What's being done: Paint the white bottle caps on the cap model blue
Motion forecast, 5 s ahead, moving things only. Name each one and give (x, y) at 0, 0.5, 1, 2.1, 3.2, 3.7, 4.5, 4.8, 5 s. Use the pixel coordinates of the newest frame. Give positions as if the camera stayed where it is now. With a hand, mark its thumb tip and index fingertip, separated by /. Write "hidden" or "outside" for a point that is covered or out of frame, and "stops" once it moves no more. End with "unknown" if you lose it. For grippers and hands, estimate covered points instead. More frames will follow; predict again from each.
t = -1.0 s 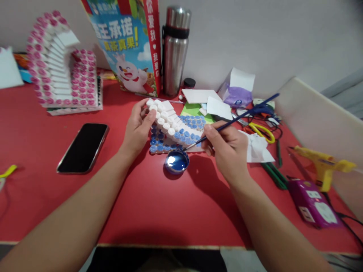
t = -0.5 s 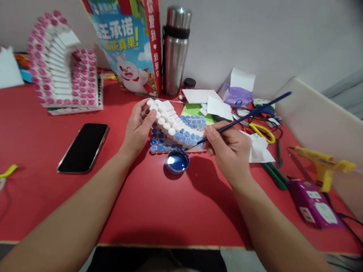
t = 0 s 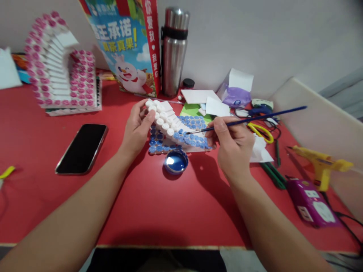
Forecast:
long blue paintbrush: (246, 120) (237, 124) (239, 123) (233, 124) (234, 125) (231, 125) (237, 123) (232, 123) (233, 123)
right hand: (213, 115)/(209, 128) (207, 118)/(204, 128) (205, 118)/(203, 129) (203, 117)/(201, 126) (197, 121)/(196, 129) (198, 120)/(197, 127) (202, 117)/(200, 127) stops

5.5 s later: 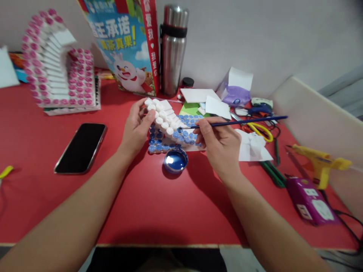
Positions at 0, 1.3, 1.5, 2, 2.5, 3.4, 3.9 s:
long blue paintbrush: (233, 122) (224, 87) (219, 89) (223, 88) (219, 90) stops
right hand: (198, 118)/(196, 127) (194, 91)/(196, 114) (189, 92)/(194, 114) (192, 90)/(194, 114) (190, 93)/(193, 115) (191, 93)/(198, 117) (190, 95)/(197, 119)

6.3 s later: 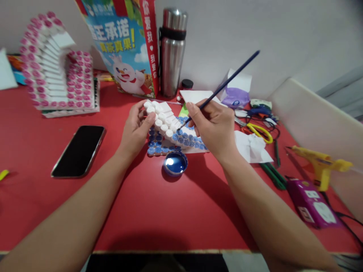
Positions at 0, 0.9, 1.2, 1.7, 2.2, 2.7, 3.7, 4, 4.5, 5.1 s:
long blue paintbrush: (218, 91) (227, 85) (204, 104) (186, 123) (192, 116) (195, 105) (225, 90) (224, 91) (224, 91) (220, 93)
right hand: (184, 102)/(188, 116) (189, 98)/(191, 117) (168, 127)/(189, 141) (168, 144)/(182, 154) (171, 136)/(188, 148) (167, 127)/(193, 141) (190, 98)/(195, 115) (191, 99)/(195, 116) (190, 99)/(194, 116) (189, 101)/(193, 118)

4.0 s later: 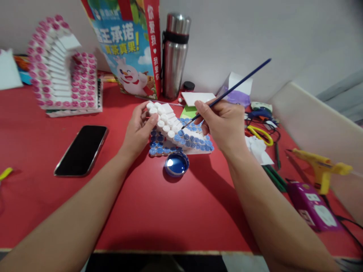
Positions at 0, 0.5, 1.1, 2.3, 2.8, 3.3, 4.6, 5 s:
long blue paintbrush: (226, 94) (226, 94) (221, 96) (223, 94) (225, 92) (225, 93) (253, 124) (215, 136)
right hand: (193, 101)/(197, 117) (192, 101)/(196, 117) (191, 103)/(195, 119) (190, 105)/(194, 120) (193, 104)/(197, 120) (193, 105)/(196, 119) (211, 122)/(214, 136) (183, 144)/(190, 155)

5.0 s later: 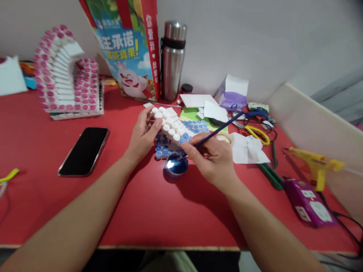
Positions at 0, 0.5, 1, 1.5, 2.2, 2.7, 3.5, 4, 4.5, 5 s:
long blue paintbrush: (211, 135) (206, 135) (208, 134) (212, 131) (223, 126) (253, 112) (234, 117) (238, 116) (232, 117) (231, 118)
right hand: (180, 143)/(188, 153) (178, 144)/(185, 153) (180, 141)/(188, 150) (183, 139)/(191, 147) (214, 109)/(212, 128) (216, 104)/(210, 121) (201, 116)/(200, 126) (204, 113)/(202, 126) stops

